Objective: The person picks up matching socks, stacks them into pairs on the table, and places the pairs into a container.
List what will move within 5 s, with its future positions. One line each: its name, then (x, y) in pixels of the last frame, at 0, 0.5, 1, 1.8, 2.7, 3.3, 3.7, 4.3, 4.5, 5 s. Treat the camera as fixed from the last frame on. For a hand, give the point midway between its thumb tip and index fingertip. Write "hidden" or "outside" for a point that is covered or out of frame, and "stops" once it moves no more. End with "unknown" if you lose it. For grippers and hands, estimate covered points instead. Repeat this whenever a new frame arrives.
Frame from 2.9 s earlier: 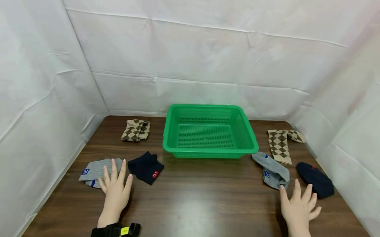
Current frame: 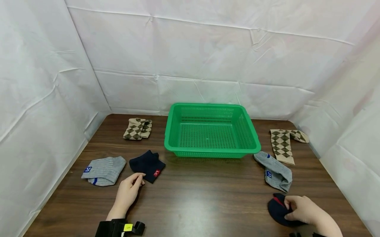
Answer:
navy sock with red logo: (280, 210) (262, 207) (242, 197) (224, 190) (210, 188) (208, 187) (207, 187) (214, 188) (212, 188) (206, 189)
left hand: (141, 176) (142, 176) (143, 177) (157, 181) (198, 194) (201, 189) (202, 191) (202, 191) (202, 191) (200, 187)
right hand: (289, 216) (269, 213) (248, 202) (228, 195) (214, 194) (210, 194) (207, 193) (229, 181) (224, 183) (206, 183)

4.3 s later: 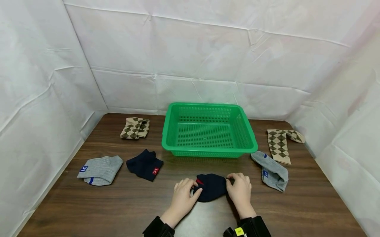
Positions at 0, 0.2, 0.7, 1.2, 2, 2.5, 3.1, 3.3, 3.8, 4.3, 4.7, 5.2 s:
navy sock with red logo: (211, 187) (209, 187) (203, 188) (202, 190) (200, 190) (201, 189) (204, 189) (205, 189) (205, 188) (205, 186) stops
left hand: (199, 190) (199, 190) (197, 186) (198, 184) (199, 183) (192, 178) (188, 178) (188, 177) (183, 174) (181, 174) (180, 176) (182, 179)
right hand: (226, 180) (221, 182) (204, 183) (200, 178) (201, 180) (205, 178) (212, 176) (214, 175) (220, 177) (225, 176) (228, 176) (229, 176)

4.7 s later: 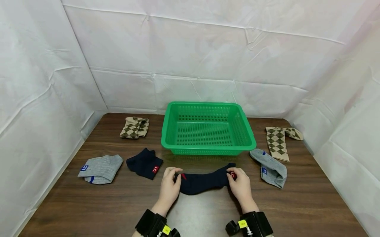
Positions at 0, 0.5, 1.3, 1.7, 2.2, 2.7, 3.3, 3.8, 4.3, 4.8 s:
right hand: (227, 173) (228, 174) (231, 170) (234, 170) (237, 168) (234, 170) (234, 172) (234, 171) (231, 174) (230, 175)

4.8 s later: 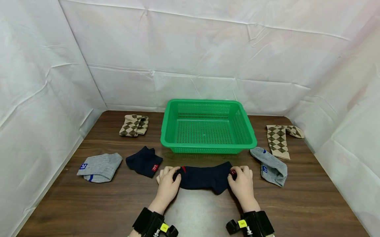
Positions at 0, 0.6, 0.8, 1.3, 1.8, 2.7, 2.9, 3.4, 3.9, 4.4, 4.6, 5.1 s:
navy sock with red logo: (205, 178) (205, 177) (205, 177) (205, 174) (206, 170) (205, 166) stops
left hand: (179, 172) (188, 179) (190, 181) (184, 175) (182, 173) (182, 171) (182, 171) (180, 171) (179, 170) (153, 162) (150, 161) (150, 163)
right hand: (230, 173) (223, 177) (222, 179) (225, 177) (226, 175) (223, 173) (223, 173) (233, 167) (232, 170) stops

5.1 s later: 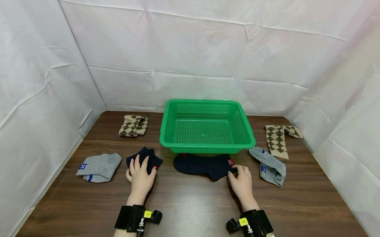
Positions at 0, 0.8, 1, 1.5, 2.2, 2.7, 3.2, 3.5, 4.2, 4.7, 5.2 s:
navy sock with red logo: (146, 160) (153, 169) (154, 171) (160, 181) (173, 196) (184, 200) (190, 200) (190, 200) (190, 200) (193, 202) (195, 204)
left hand: (149, 163) (151, 172) (148, 168) (152, 175) (166, 189) (176, 192) (182, 193) (182, 192) (179, 184) (184, 187) (188, 189)
right hand: (230, 171) (230, 171) (230, 171) (230, 171) (230, 171) (230, 171) (230, 171) (229, 171) (210, 190) (204, 194) (204, 195)

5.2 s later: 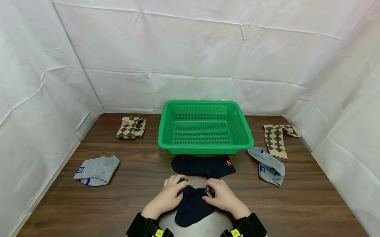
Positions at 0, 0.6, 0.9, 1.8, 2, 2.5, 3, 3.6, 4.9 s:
navy sock with red logo: (194, 205) (198, 203) (203, 197) (208, 191) stops
left hand: (187, 191) (182, 190) (184, 190) (184, 190) (182, 182) (183, 177) (181, 179) (178, 183) (176, 179)
right hand: (203, 196) (210, 194) (215, 184) (228, 176) (228, 177) (229, 179) (229, 183) (229, 183) (230, 177)

